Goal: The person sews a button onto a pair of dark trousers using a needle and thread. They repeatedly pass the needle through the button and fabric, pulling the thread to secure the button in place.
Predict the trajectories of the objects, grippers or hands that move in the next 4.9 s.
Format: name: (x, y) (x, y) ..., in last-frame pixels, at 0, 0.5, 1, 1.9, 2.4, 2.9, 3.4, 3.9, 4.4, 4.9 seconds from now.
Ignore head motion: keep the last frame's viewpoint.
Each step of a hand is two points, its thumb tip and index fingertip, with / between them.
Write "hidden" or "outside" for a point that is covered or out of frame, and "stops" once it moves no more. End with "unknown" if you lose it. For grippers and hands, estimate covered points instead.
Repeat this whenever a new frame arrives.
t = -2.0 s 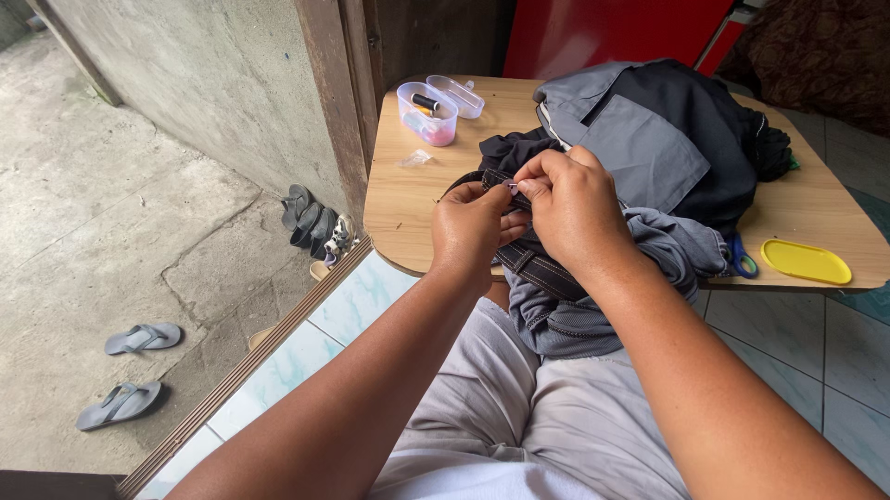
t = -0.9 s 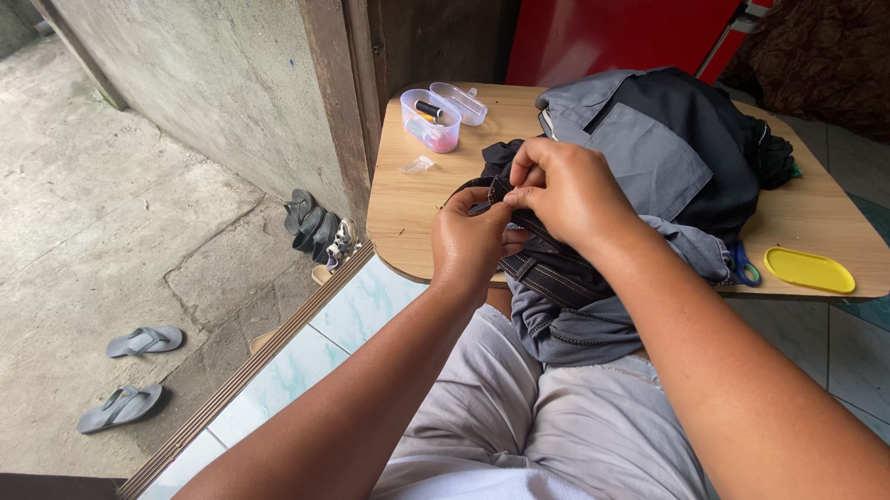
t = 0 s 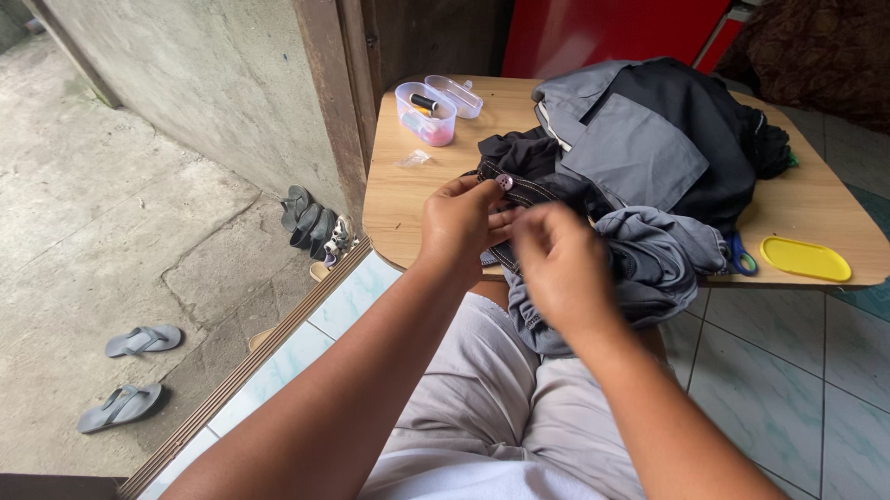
dark trousers: (542, 201) (571, 208) (569, 201) (545, 238) (544, 239) (530, 176) (543, 232) (517, 242) (510, 244) (543, 251)
small pink button: (505, 182) (520, 175) (512, 159) (472, 148) (469, 147) (476, 150) (475, 145) (482, 148) (490, 151) (522, 164)
sewing needle with thread: hidden hidden hidden (626, 199) hidden hidden hidden hidden hidden (579, 192)
left hand: (502, 179)/(498, 180) (512, 181)/(514, 183) (504, 166)/(506, 172) (467, 150)/(469, 155) (464, 151)/(465, 154) (472, 152)/(477, 158) (471, 149)/(473, 153) (477, 152)/(480, 156) (486, 156)/(489, 161) (520, 168)/(516, 174)
right hand: (518, 227)/(523, 224) (515, 203)/(512, 194) (520, 211)/(510, 221) (626, 194)/(631, 189) (664, 248)/(684, 254) (507, 204)/(522, 194) (661, 234)/(665, 248) (527, 207)/(528, 188) (521, 196)/(532, 207) (575, 205)/(577, 219)

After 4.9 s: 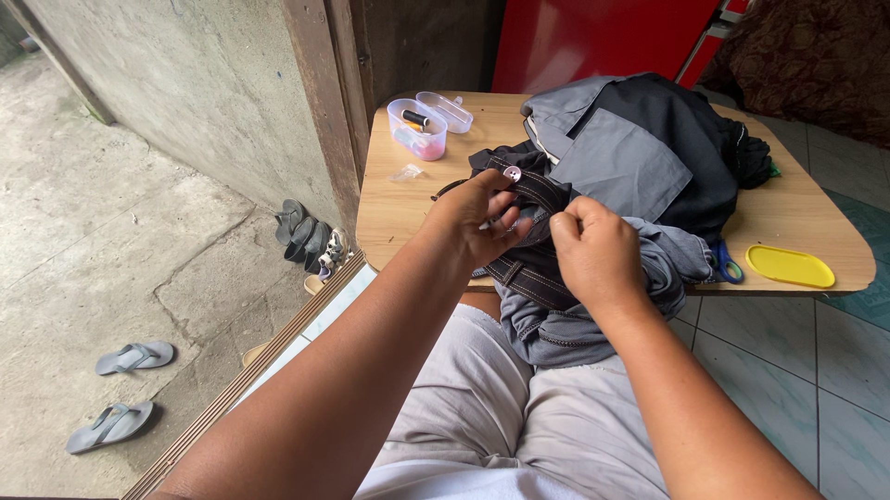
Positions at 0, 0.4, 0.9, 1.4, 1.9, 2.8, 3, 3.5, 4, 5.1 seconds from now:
dark trousers: (534, 258) (547, 260) (546, 256) (539, 256) (542, 265) (556, 221) (560, 218) (520, 263) stops
small pink button: (512, 174) (522, 185) (530, 182) (529, 181) (534, 185) (542, 191) (547, 195) (550, 202) stops
sewing needle with thread: (567, 200) (577, 210) (583, 222) (570, 225) (538, 192) hidden hidden (539, 221) stops
left hand: (510, 177)/(506, 183) (514, 191)/(491, 178) (522, 171)/(537, 172) (521, 173)/(532, 173) (530, 180)/(536, 180) (540, 187)/(537, 185) (546, 193)/(543, 189) (549, 200)/(546, 197) (545, 201)/(546, 198) (538, 199)/(542, 198)
right hand: (564, 213)/(566, 227) (585, 218)/(582, 240) (596, 222)/(592, 240) (572, 224)/(573, 233) (541, 202)/(544, 185) (531, 246)/(526, 237) (537, 237)/(526, 237) (537, 224)/(540, 227) (540, 219)/(543, 223) (540, 216)/(536, 219)

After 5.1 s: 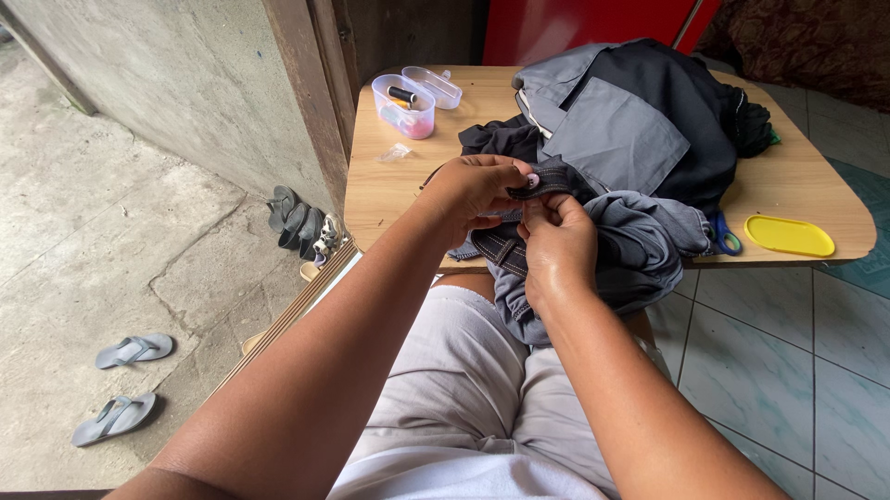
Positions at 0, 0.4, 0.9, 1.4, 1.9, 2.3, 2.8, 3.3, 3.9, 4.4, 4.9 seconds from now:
sewing needle with thread: (531, 200) (532, 198) (531, 195) (531, 199) hidden hidden hidden hidden (511, 170) (521, 168) (545, 160)
left hand: (525, 176)/(529, 174) (524, 176)/(529, 173) (520, 173)/(526, 169) (522, 176)/(524, 174) (523, 175)/(528, 173) (521, 170)/(528, 172) (520, 171)/(525, 169) (514, 168)/(520, 162) (511, 170)/(516, 164) (511, 167)/(520, 161) (520, 165)/(523, 157)
right hand: (528, 194)/(523, 197) (528, 191)/(524, 192) (528, 191)/(520, 191) (525, 188)/(524, 190) (534, 192)/(541, 190) (541, 191)/(542, 187) (539, 188)/(534, 184) (532, 196)/(520, 175) (518, 172)/(525, 165) (526, 170)/(532, 171) (564, 154)/(561, 156)

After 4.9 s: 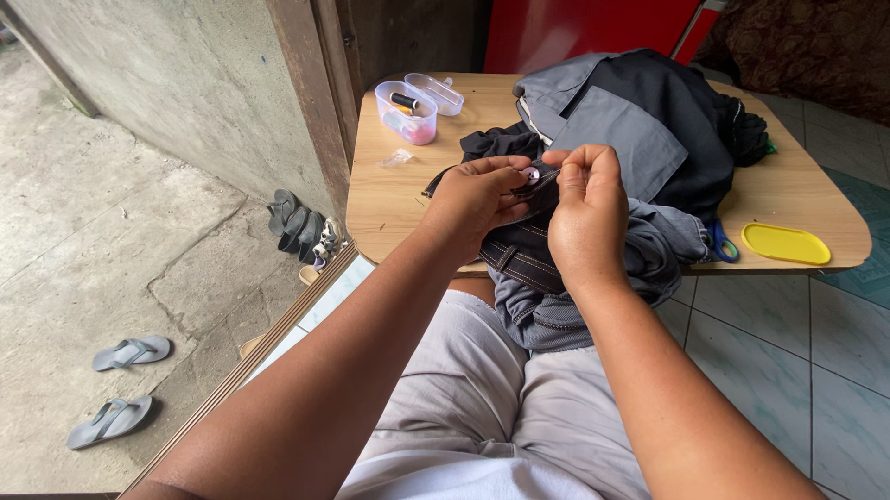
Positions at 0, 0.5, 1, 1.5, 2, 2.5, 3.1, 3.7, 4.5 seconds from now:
small pink button: (531, 175) (518, 173) (526, 175) (512, 172) (512, 173) (511, 177) (511, 188) (492, 172) (487, 180)
sewing needle with thread: (551, 168) (670, 182) hidden hidden hidden hidden hidden hidden hidden
left hand: (525, 172)/(528, 164) (516, 170)/(516, 166) (524, 169)/(525, 166) (512, 168)/(513, 164) (511, 168)/(512, 164) (507, 172)/(509, 169) (508, 177)/(510, 179) (493, 169)/(492, 160) (479, 174)/(485, 170)
right hand: (570, 163)/(566, 164) (676, 180)/(688, 169) (531, 193)/(549, 201) (620, 188)/(628, 198) (566, 202)/(579, 177) (588, 172)/(595, 175) (680, 205)/(685, 212) (662, 203)/(664, 214) (653, 219)/(661, 225)

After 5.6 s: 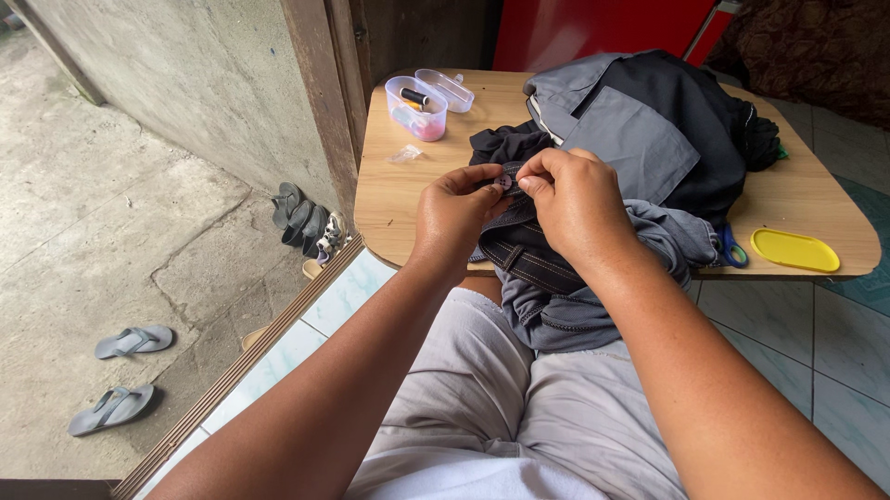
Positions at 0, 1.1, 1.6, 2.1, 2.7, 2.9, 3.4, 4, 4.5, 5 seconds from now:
dark trousers: (528, 253) (524, 257) (522, 254) (526, 252) (556, 219) (554, 201) (552, 187) (539, 233) stops
small pink button: (503, 182) (496, 190) hidden hidden (502, 175) (507, 178) (514, 177) (494, 158) (487, 154) (481, 149)
sewing needle with thread: (513, 182) (500, 189) hidden hidden hidden hidden hidden (640, 179) hidden hidden
left hand: (499, 182)/(501, 171) (494, 186)/(495, 176) (490, 194)/(490, 180) (491, 186)/(488, 172) (489, 178)/(489, 166) (496, 185)/(495, 172) (501, 182)/(502, 169) (483, 165)/(482, 157) (476, 158)/(474, 153) (472, 154)/(471, 146)
right hand: (524, 178)/(527, 178) (506, 185)/(510, 183) (500, 192)/(508, 187) (497, 187)/(513, 170) (495, 230)/(480, 235) (524, 200)/(515, 195) (516, 199)/(509, 194) (656, 182)/(643, 186) (612, 193)/(604, 206) (681, 259)/(689, 279)

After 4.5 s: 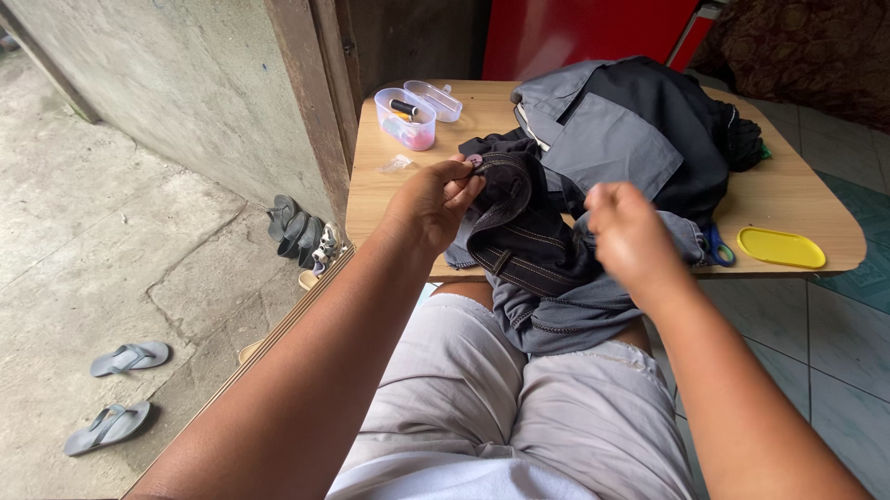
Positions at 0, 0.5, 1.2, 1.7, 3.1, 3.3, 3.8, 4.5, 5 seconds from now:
small pink button: (474, 161) (469, 156) (471, 157) (470, 162) (488, 175) (486, 174) (494, 180) stops
sewing needle with thread: hidden hidden hidden hidden hidden hidden hidden (649, 233) (588, 231)
left hand: (463, 165)/(462, 160) (460, 161)/(459, 154) (462, 161)/(460, 155) (460, 167)/(458, 160) (476, 177)/(478, 166) (472, 176)/(475, 167) (480, 179)/(482, 170) stops
right hand: (596, 196)/(590, 209) (668, 259)/(676, 279) (515, 221)/(537, 211) (673, 241)/(679, 253) (602, 221)/(600, 244) (596, 228)/(598, 254) (614, 218)/(614, 243) (637, 213)/(652, 229) (588, 241)/(583, 221)

